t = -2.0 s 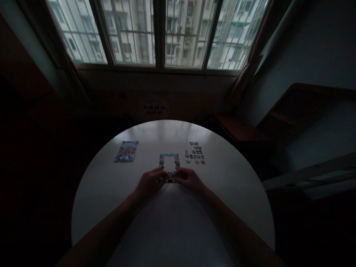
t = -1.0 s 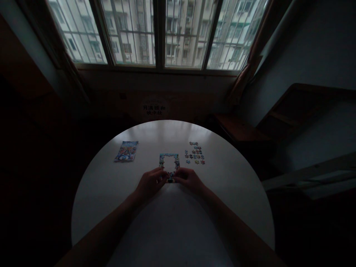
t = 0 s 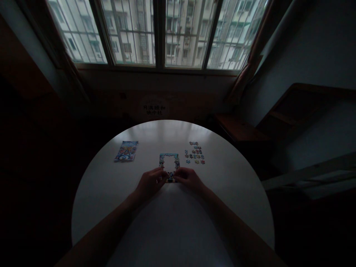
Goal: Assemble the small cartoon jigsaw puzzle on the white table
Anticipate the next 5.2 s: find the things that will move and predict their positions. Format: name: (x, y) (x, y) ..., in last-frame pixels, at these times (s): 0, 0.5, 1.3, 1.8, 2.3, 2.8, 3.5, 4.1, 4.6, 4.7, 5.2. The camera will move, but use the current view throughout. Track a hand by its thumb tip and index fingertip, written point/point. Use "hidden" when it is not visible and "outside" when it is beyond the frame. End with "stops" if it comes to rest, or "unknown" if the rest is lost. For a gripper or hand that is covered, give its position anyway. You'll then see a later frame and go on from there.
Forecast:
small cartoon jigsaw piece: (171, 174) (171, 173) (171, 173) (171, 174) (174, 168) (171, 163) (167, 171) stops
left hand: (165, 178)/(167, 179) (166, 178)/(167, 180) (165, 178)/(167, 179) (165, 177)/(166, 178) (161, 173)/(161, 170) stops
right hand: (173, 178)/(174, 177) (174, 178)/(174, 177) (174, 178)/(174, 178) (174, 177)/(174, 177) (178, 171)/(178, 171) (176, 164)/(175, 165) (170, 170)/(169, 169) stops

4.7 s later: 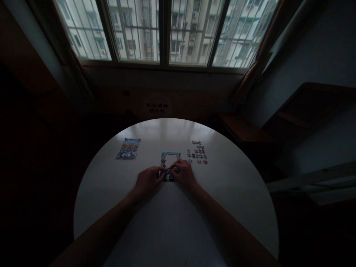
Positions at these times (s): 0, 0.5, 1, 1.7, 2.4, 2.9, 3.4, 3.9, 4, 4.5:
right hand: (171, 170)/(170, 169) (171, 170)/(170, 169) (171, 170)/(170, 169) (170, 170)/(169, 169) (170, 171)/(168, 170) (169, 171)/(168, 170) (170, 170)/(168, 170) (170, 170)/(168, 170) (170, 170)/(169, 170) (176, 163)/(174, 165)

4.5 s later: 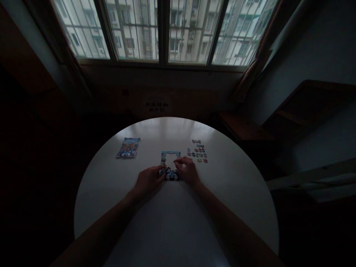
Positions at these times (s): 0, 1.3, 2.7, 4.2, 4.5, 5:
left hand: (165, 175)/(166, 168) (165, 176)/(160, 180) stops
right hand: (176, 162)/(174, 164) (178, 165)/(181, 171) (178, 165)/(181, 171) (178, 165)/(181, 171) (178, 165)/(181, 171) (179, 161)/(183, 169)

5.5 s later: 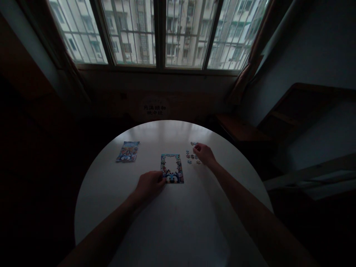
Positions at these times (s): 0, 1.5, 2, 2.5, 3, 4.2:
small cartoon jigsaw piece: hidden (204, 147) (204, 148) (205, 148) (178, 157) (172, 169)
right hand: (194, 149)/(194, 151) (204, 149)/(205, 147) (204, 150)/(206, 149) (205, 149)/(207, 147) (179, 157)/(179, 157) (173, 170)/(170, 169)

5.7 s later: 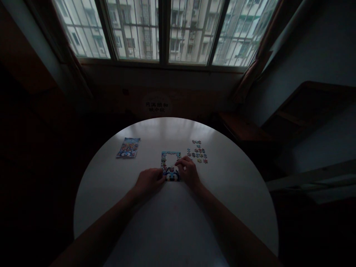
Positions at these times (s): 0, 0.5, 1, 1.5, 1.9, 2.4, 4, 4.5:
right hand: (180, 165)/(175, 168) (180, 168)/(179, 173) (179, 168)/(178, 173) (179, 168)/(178, 173) (179, 168)/(178, 173) (179, 168)/(178, 172) (211, 156)/(213, 143) (210, 155)/(207, 146)

